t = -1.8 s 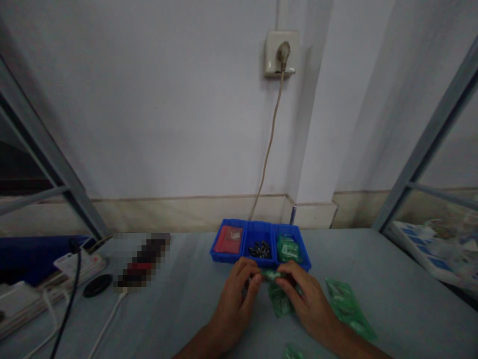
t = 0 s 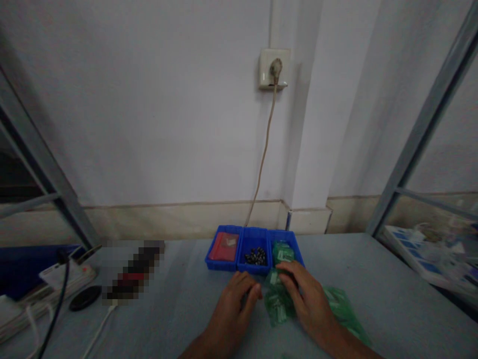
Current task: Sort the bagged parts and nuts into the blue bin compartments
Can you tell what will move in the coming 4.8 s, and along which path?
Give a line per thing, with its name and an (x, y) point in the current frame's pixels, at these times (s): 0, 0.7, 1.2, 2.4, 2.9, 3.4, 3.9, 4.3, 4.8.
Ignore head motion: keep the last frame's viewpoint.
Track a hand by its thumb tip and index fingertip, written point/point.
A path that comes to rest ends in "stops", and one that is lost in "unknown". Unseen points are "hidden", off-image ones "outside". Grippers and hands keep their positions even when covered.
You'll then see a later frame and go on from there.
small green parts bag: (275, 279) (282, 255) stops
small green parts bag: (275, 309) (275, 309) (269, 310) (264, 287) stops
left hand: (260, 285)/(260, 302) (271, 310)/(281, 297) (275, 328)/(271, 305) (265, 296)/(262, 292) (264, 292)/(261, 291) (263, 294)/(260, 300) (260, 289)/(260, 298) (262, 291)/(260, 293) (263, 295)/(261, 302)
right hand: (282, 276)/(275, 273) (288, 258)/(286, 264) (284, 262)/(281, 264) (273, 289)/(272, 292) (272, 290)/(273, 297) (269, 293)/(268, 294) (268, 296)/(276, 302) (270, 293)/(276, 301) (272, 290)/(269, 289)

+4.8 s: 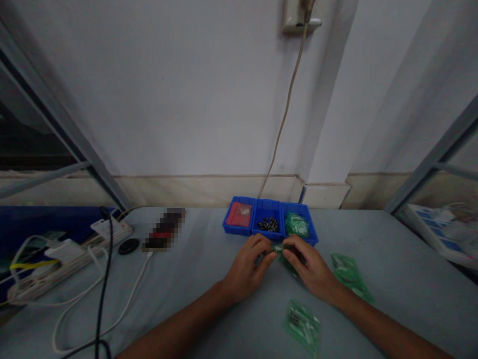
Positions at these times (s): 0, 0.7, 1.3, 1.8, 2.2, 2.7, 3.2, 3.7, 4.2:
small green parts bag: (277, 249) (277, 253) (278, 252) (277, 253) (277, 251) (284, 247) (289, 247) stops
white charging cable: (128, 300) (128, 300) (128, 300) (128, 300) (128, 300) (128, 300) (128, 300) (128, 300) (151, 256)
left hand: (275, 254)/(273, 260) (275, 255)/(275, 253) (275, 255)/(274, 253) (275, 255)/(276, 259) (276, 256)/(275, 256) (276, 255)/(275, 255) (268, 267)/(268, 267) (164, 269)/(152, 261) (158, 252)/(149, 259)
right hand: (284, 252)/(280, 251) (283, 254)/(282, 257) (284, 253)/(283, 255) (283, 252)/(281, 254) (283, 253)/(281, 253) (291, 246)/(290, 247) (297, 242)/(294, 244) stops

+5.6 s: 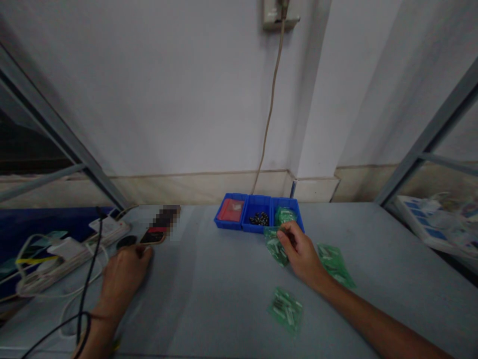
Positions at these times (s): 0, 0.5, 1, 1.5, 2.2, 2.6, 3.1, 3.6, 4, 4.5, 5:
small green parts bag: (273, 239) (270, 239) (271, 237) (265, 236) (267, 241) (263, 237) (269, 243) (265, 240) (272, 239) (284, 220) (284, 216)
small green parts bag: (286, 310) (286, 310) (286, 310) (286, 310) (286, 310) (286, 310) (286, 310) (286, 310) (286, 310) (279, 286) (266, 252)
white charging cable: (143, 249) (130, 279) stops
left hand: (152, 246)/(148, 254) (200, 233)/(199, 232) (260, 239)/(265, 223) (262, 237)/(257, 251) (261, 247)/(268, 234) (260, 235)/(257, 250) (261, 247)/(268, 237) (262, 241)/(254, 250) (261, 239)/(263, 256) (282, 294)/(288, 276) (270, 257)/(269, 253)
right hand: (279, 233)/(280, 236) (276, 234)/(278, 238) (277, 232)/(281, 230) (274, 236)/(273, 237) (274, 235)/(277, 233) (273, 242)/(268, 233) (272, 235)/(273, 246) (275, 249)/(266, 233) (275, 239)/(268, 235) (289, 221)/(284, 221) (277, 241)/(274, 234)

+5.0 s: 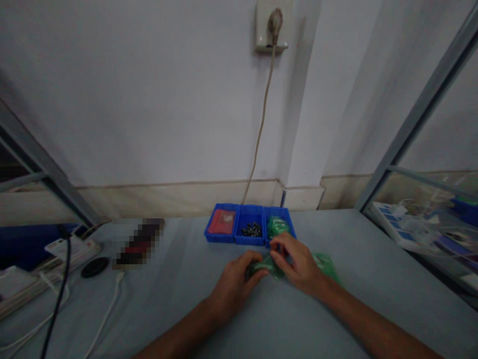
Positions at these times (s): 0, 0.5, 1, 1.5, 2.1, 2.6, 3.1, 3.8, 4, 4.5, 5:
small green parts bag: (261, 265) (257, 251) (258, 251) (260, 254) (259, 251) (265, 250) (261, 250) (255, 245) (256, 245) (260, 249) (260, 254)
left hand: (265, 271)/(264, 266) (254, 258)/(252, 241) (256, 257)/(260, 249) (252, 253)/(255, 243) (255, 252)/(255, 257) (259, 260)/(264, 254) (252, 252)/(255, 250) (250, 247)/(251, 251) (250, 246)/(248, 257) (250, 249)/(260, 260) (255, 252)/(254, 258)
right hand: (273, 253)/(269, 246) (264, 253)/(264, 237) (264, 254)/(263, 254) (267, 249)/(268, 245) (266, 248)/(266, 253) (272, 242)/(268, 247) (270, 247)/(262, 244) (267, 253)/(261, 245) (269, 251)/(263, 239) (270, 249)/(265, 252) (271, 248)/(263, 251)

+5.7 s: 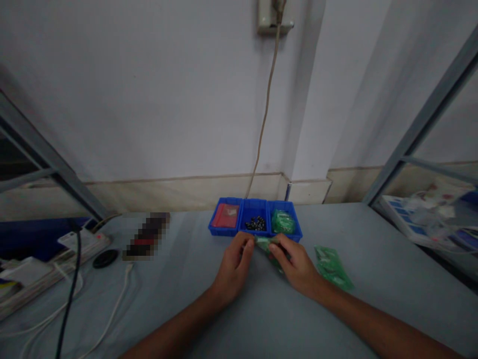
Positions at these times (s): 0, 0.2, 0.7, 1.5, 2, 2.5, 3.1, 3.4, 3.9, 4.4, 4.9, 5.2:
small green parts bag: (264, 243) (265, 244) (262, 246) (272, 237) (262, 249) (262, 256) (278, 228) (281, 221) stops
small green parts bag: (278, 263) (278, 263) (278, 263) (278, 263) (278, 263) (278, 263) (278, 263) (278, 263) (278, 263) (278, 263) (267, 264) (260, 262)
left hand: (253, 242)/(258, 248) (257, 254)/(259, 233) (256, 241)/(250, 258) (260, 253)/(270, 241) (253, 241)/(250, 256) (256, 242)/(255, 261) (258, 244)/(258, 261) (258, 245)/(259, 261) (266, 256)/(272, 259) (268, 262)/(277, 257) (273, 280)/(270, 268) (260, 266)/(264, 257)
right hand: (270, 246)/(270, 254) (271, 242)/(276, 255) (276, 244)/(267, 241) (275, 241)/(275, 226) (275, 245)/(266, 234) (266, 262)/(258, 253) (282, 235)/(274, 229) (284, 234)/(275, 229) (287, 234)/(277, 229) (286, 231)/(280, 229) (277, 248)/(270, 246) (274, 256)/(265, 259)

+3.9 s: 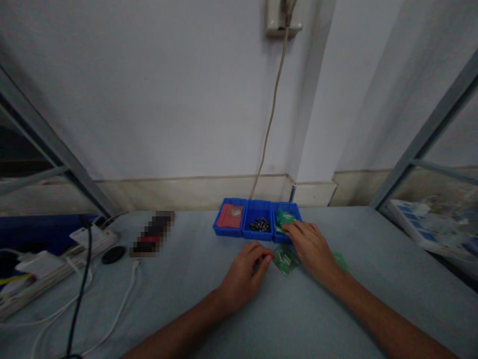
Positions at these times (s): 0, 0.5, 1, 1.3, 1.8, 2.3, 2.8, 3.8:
small green parts bag: (285, 259) (285, 259) (274, 264) (266, 262) (265, 253) stops
left hand: (270, 257)/(276, 260) (272, 263)/(282, 259) (277, 282)/(273, 269) (264, 267)/(268, 259) (263, 252)/(260, 253) (269, 257)/(267, 255) (268, 257)/(267, 254) (264, 257)/(267, 250)
right hand: (291, 236)/(281, 231) (290, 233)/(285, 231) (282, 249)/(274, 248) (278, 258)/(268, 261) (273, 257)/(269, 246) (271, 254)/(272, 253) (273, 252)/(274, 254) (274, 254)/(270, 248)

